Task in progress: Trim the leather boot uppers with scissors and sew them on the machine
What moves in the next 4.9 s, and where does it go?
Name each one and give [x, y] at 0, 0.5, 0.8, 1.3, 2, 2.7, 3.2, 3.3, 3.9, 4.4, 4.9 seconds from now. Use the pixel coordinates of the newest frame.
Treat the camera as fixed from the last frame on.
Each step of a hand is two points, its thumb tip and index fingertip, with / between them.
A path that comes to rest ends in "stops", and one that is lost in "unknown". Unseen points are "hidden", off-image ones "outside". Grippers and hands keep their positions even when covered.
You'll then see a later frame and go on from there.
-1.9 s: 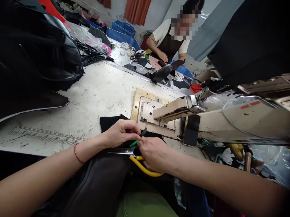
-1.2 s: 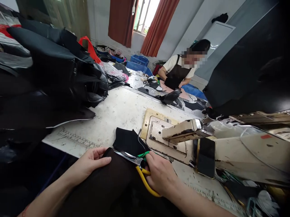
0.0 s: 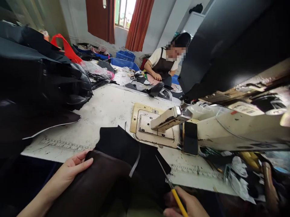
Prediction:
scissors with yellow and green handles: [128, 129] [126, 91] [125, 121] [140, 201] [140, 197] [130, 194] [128, 195] [130, 194] [127, 193] [123, 195] [124, 195]
brown leather boot upper with black lining: [111, 175] [109, 152] [108, 140] [118, 132] [119, 132] [118, 130] stops
left hand: [96, 158]/[99, 151] [80, 164]/[79, 151] [87, 156]/[84, 152] [105, 173]/[111, 175] [103, 173]/[109, 172] [99, 173]/[104, 171] [100, 171]/[105, 171] [100, 170]/[105, 171] [104, 173]/[103, 174] [105, 175]/[106, 180] [108, 174]/[103, 178]

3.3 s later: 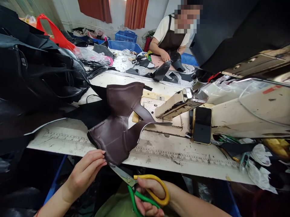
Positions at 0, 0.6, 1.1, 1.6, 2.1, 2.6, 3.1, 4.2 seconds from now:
scissors with yellow and green handles: [133, 183] [130, 183] [127, 183] [127, 184] [123, 186] [123, 186] [122, 186] [121, 178]
left hand: [102, 161]/[106, 162] [105, 164]/[104, 165] [107, 166]/[108, 170] [110, 165]/[106, 168] [109, 164]/[105, 169] [107, 164]/[105, 172] [105, 171]/[107, 177] [101, 162]/[96, 164]
right hand: [140, 176]/[143, 214] [132, 183]/[139, 211] [129, 190]/[133, 216] [126, 190]/outside [119, 198]/[136, 203] [118, 200]/[136, 200] [125, 186]/outside [123, 176]/[125, 214]

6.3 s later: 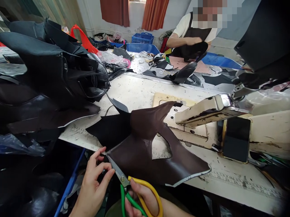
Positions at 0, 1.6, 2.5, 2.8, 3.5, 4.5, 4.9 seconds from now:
scissors with yellow and green handles: [126, 183] [194, 151] outside outside [190, 212] [195, 212] [194, 212]
brown leather boot upper with black lining: [141, 139] [151, 150] [144, 158] [152, 161] [148, 159] [141, 160] [146, 161]
left hand: [111, 167]/[111, 171] [154, 162]/[163, 156] [183, 169]/[186, 170] [190, 172]/[190, 171] [188, 182]/[189, 192] [185, 192]/[186, 201] [192, 201]/[183, 193]
right hand: [133, 176]/[130, 216] [182, 156]/[189, 151] [205, 207]/outside [206, 207]/outside [193, 201]/outside [199, 199]/outside [199, 203]/outside

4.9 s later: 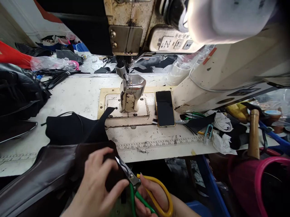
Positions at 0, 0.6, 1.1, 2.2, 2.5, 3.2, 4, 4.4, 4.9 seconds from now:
scissors with yellow and green handles: [135, 181] [130, 182] [124, 171] [133, 143] [136, 132] [143, 142] [128, 179] stops
brown leather boot upper with black lining: [73, 160] [76, 160] [75, 160] [67, 164] [75, 153] [98, 134] [97, 122] stops
left hand: [124, 174]/[118, 171] [118, 160]/[119, 165] [118, 162]/[119, 166] [93, 159]/[91, 173] [99, 193]/[104, 186] [108, 154]/[113, 137] [102, 146]/[117, 141] [110, 144]/[111, 147] [108, 145]/[111, 147]
right hand: [139, 172]/[144, 211] [135, 172]/[131, 212] [130, 166]/[117, 203] unknown

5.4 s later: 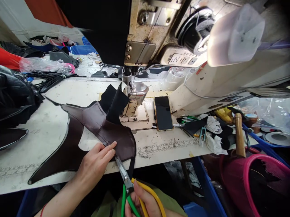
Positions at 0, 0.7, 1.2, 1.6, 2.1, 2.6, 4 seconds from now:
scissors with yellow and green handles: [129, 184] [124, 187] [122, 185] [123, 183] [119, 179] [122, 182] [110, 200]
brown leather boot upper with black lining: [96, 128] [95, 132] [96, 132] [97, 134] [98, 135] [97, 138] [97, 140]
left hand: [105, 153]/[113, 155] [106, 162]/[112, 161] [105, 168]/[111, 166] [105, 169]/[111, 170] [104, 170]/[108, 175] [103, 177]/[106, 187] [98, 164]/[105, 157]
right hand: [135, 173]/outside [131, 181]/outside [128, 178]/outside [128, 176]/[125, 216] [125, 174]/[122, 211] [126, 177]/outside outside

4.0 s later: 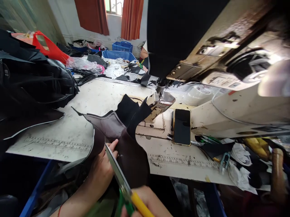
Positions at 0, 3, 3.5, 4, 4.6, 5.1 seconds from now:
scissors with yellow and green handles: [127, 192] hidden hidden hidden [117, 173] [112, 176]
brown leather boot upper with black lining: [116, 136] [105, 142] [104, 142] [103, 142] [99, 143] [97, 145]
left hand: [113, 157]/[119, 153] [102, 165]/[105, 168] [101, 164]/[104, 168] [99, 165]/[102, 170] [91, 166]/[95, 161] [100, 160]/[92, 166]

